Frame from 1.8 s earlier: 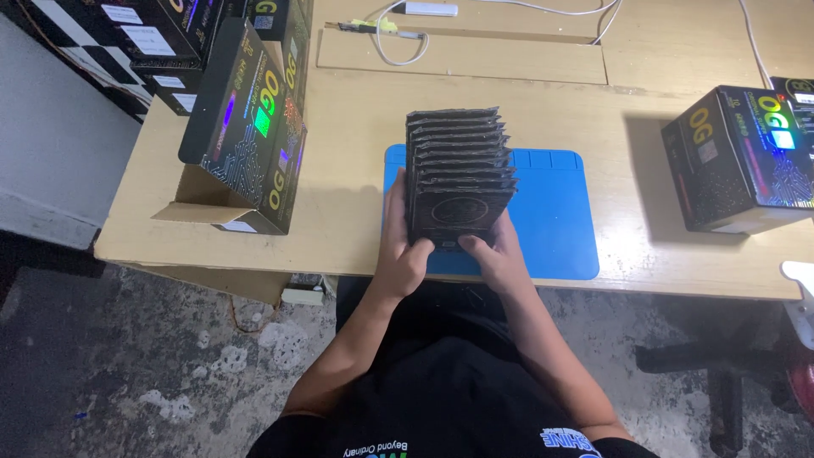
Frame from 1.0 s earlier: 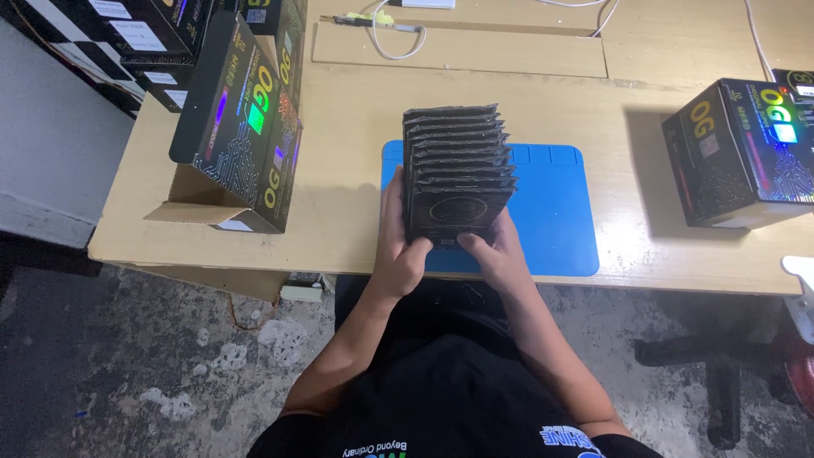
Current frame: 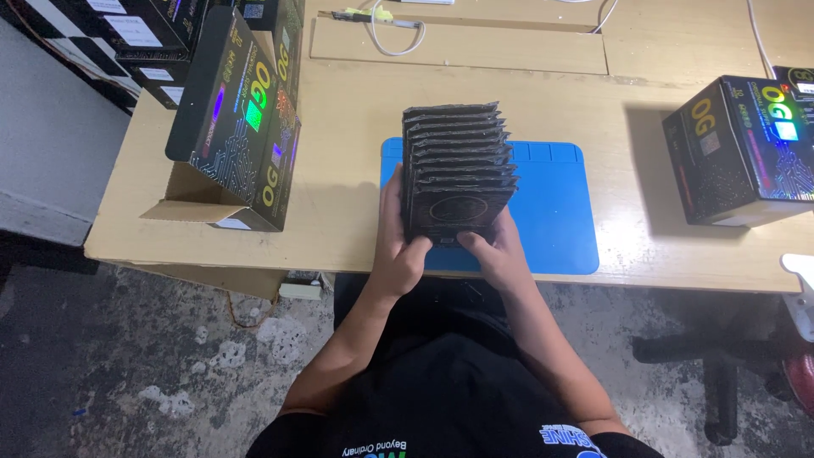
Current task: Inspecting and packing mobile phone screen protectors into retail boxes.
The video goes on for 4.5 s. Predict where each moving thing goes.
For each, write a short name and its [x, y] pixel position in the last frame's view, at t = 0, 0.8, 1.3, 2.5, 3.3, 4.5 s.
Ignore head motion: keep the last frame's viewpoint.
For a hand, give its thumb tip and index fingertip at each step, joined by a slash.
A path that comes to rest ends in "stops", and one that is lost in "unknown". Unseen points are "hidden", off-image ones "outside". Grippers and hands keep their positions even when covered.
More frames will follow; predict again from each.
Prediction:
stack of black screen protector packets: [457, 174] [457, 175] [457, 175] [460, 169] [477, 161] [553, 134]
black OG retail box: [237, 140] [237, 140] [237, 140] [237, 140] [280, 130] [389, 121]
left hand: [420, 242]/[402, 161] [419, 244]/[400, 161] [419, 243]/[400, 162] [419, 241]/[401, 165] [340, 209]/[315, 184] [424, 138]/[425, 113]
right hand: [458, 233]/[463, 188] [459, 233]/[465, 186] [459, 233]/[464, 188] [445, 235]/[442, 196] [458, 216]/[461, 198] [502, 193]/[527, 165]

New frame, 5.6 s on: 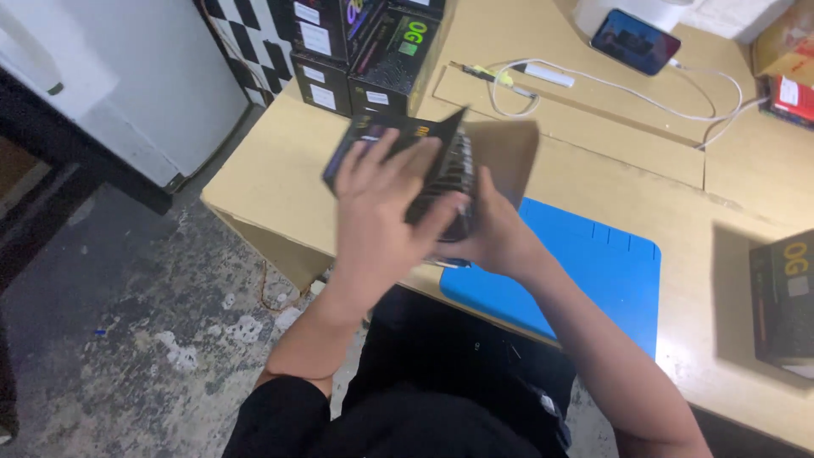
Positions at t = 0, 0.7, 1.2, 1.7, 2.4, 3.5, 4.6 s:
stack of black screen protector packets: [455, 184] [367, 199] [382, 204] [384, 207] [396, 200] hidden hidden
black OG retail box: [407, 172] [396, 196] [398, 196] [403, 196] [398, 197] [393, 204] [432, 214]
left hand: [460, 196]/[435, 148] [346, 196]/[309, 167] [360, 213]/[347, 180] [358, 224]/[353, 193] [374, 233]/[349, 200] [340, 214]/[332, 189] [309, 201]/[334, 178]
right hand: [423, 247]/[451, 172] [373, 249]/[385, 162] [369, 254]/[374, 177] [369, 266]/[370, 202] [446, 193]/[465, 146] [438, 243]/[418, 221] [459, 270]/[499, 197]

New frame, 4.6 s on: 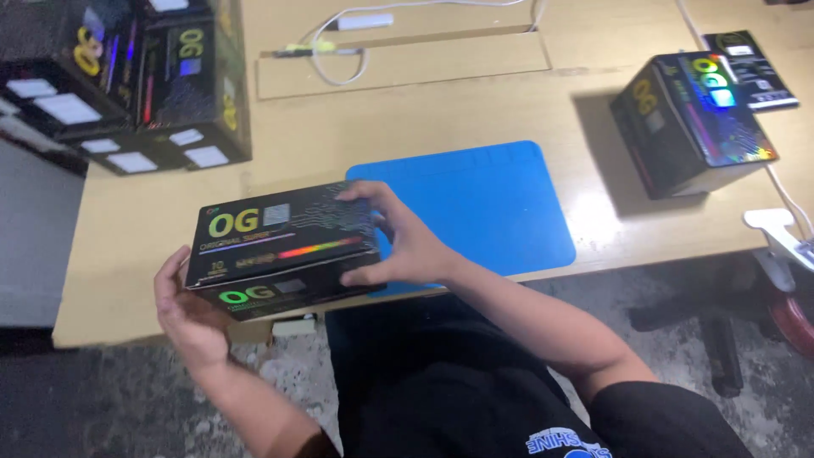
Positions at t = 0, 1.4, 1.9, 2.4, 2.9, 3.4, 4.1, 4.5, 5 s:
black OG retail box: [286, 248] [668, 125] [669, 117] [670, 118] [640, 128] stops
black OG retail box: [66, 66] [66, 66] [66, 66] [66, 66] [66, 66] [66, 66] [61, 39] [210, 68] [425, 161]
left hand: [154, 302]/[182, 254] [618, 246]/[620, 153] [628, 238]/[634, 137] [628, 234]/[626, 147] [458, 242]/[462, 202] [184, 144]/[146, 117] [96, 83]/outside [250, 146]/[111, 127] [391, 240]/[355, 222]
right hand: [344, 288]/[344, 196] [606, 199]/[737, 166] [610, 195]/[715, 156] [629, 197]/[729, 159] [502, 223]/[496, 209] [315, 172]/[283, 145] [208, 132]/[168, 90] [195, 78]/[238, 19] [428, 132]/[389, 160]

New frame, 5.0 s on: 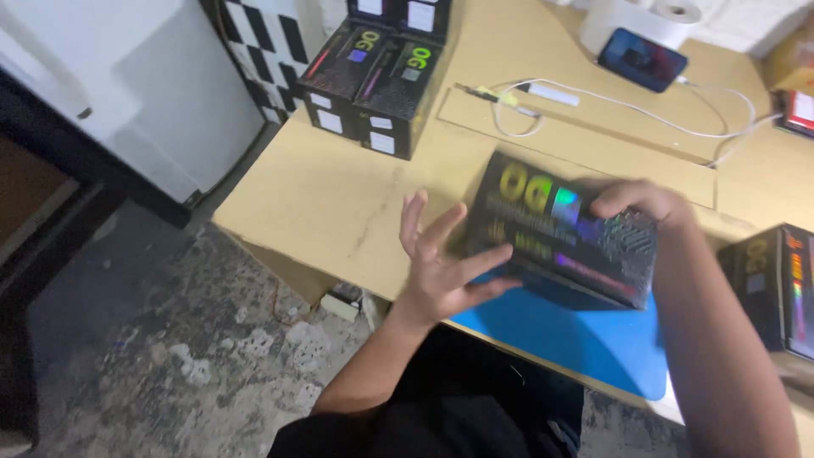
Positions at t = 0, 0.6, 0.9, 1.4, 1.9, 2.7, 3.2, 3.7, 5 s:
black OG retail box: [562, 232] [575, 270] [571, 279] [572, 277] [568, 274] [570, 275] [576, 278] [564, 279] [566, 269]
left hand: [519, 282]/[508, 252] [542, 301]/[549, 303] [531, 307]/[534, 306] [544, 328]/[545, 296] [535, 330]/[546, 298] [535, 331]/[547, 300] [541, 322]/[553, 299] [606, 247]/[567, 233] [505, 327]/[494, 224]
right hand: [597, 211]/[539, 216] [585, 255]/[551, 242] [589, 267]/[550, 268] [552, 278]/[547, 232] [563, 306]/[554, 225] [548, 301]/[552, 239] [575, 255]/[551, 230] [621, 236]/[615, 220] [560, 339]/[637, 286]

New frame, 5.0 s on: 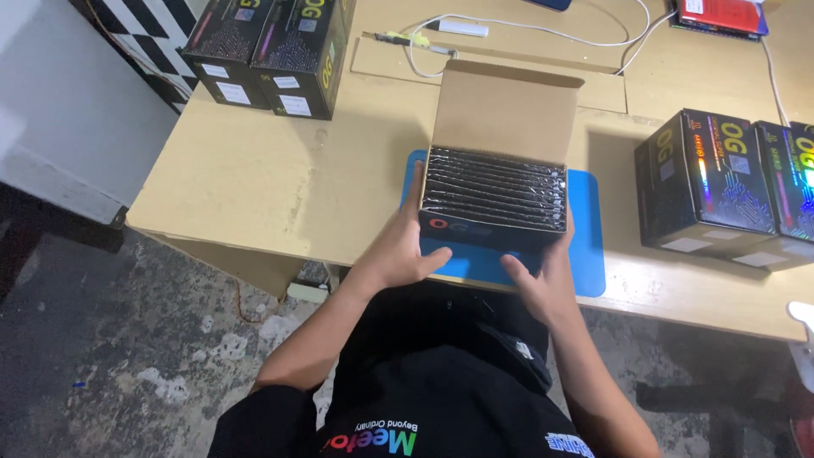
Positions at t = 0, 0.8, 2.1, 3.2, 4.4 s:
stack of black screen protector packets: [493, 191] [467, 184] [461, 186] [466, 179] [470, 186]
left hand: [446, 257]/[418, 159] [487, 270]/[492, 217] [472, 259]/[493, 231] [468, 259]/[478, 206] [457, 283]/[483, 230]
right hand: [500, 258]/[562, 194] [484, 184]/[498, 167] [472, 180]/[499, 168] [471, 176]/[502, 167] [485, 234]/[492, 170]

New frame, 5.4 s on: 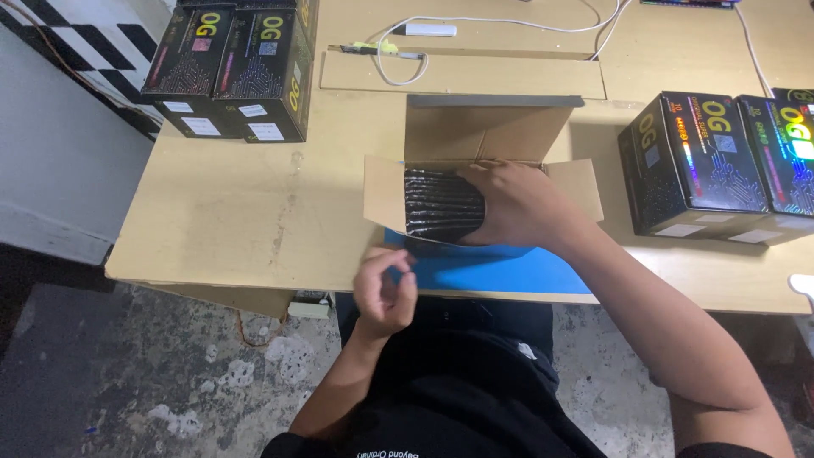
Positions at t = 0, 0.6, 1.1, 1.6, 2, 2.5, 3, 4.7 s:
black OG retail box: [481, 197] [362, 223] [327, 201] [196, 174] [238, 186] [214, 197] [218, 186] [245, 173]
stack of black screen protector packets: [452, 204] [430, 222] [430, 208] [437, 190] [353, 201] [308, 194] [309, 190] [320, 192]
left hand: [412, 273]/[409, 251] [352, 274]/[298, 226] [316, 246]/[263, 198] [134, 228]/[151, 201] [212, 193]/[218, 162] [168, 216]/[199, 199] [141, 229]/[202, 194] [439, 300]/[439, 257]
right hand: [455, 242]/[466, 196] [370, 262]/[363, 207] [413, 216]/[406, 185] [452, 180]/[436, 179] [315, 170]/[363, 176] [281, 175]/[323, 186] [289, 197]/[328, 166] [489, 255]/[511, 215]

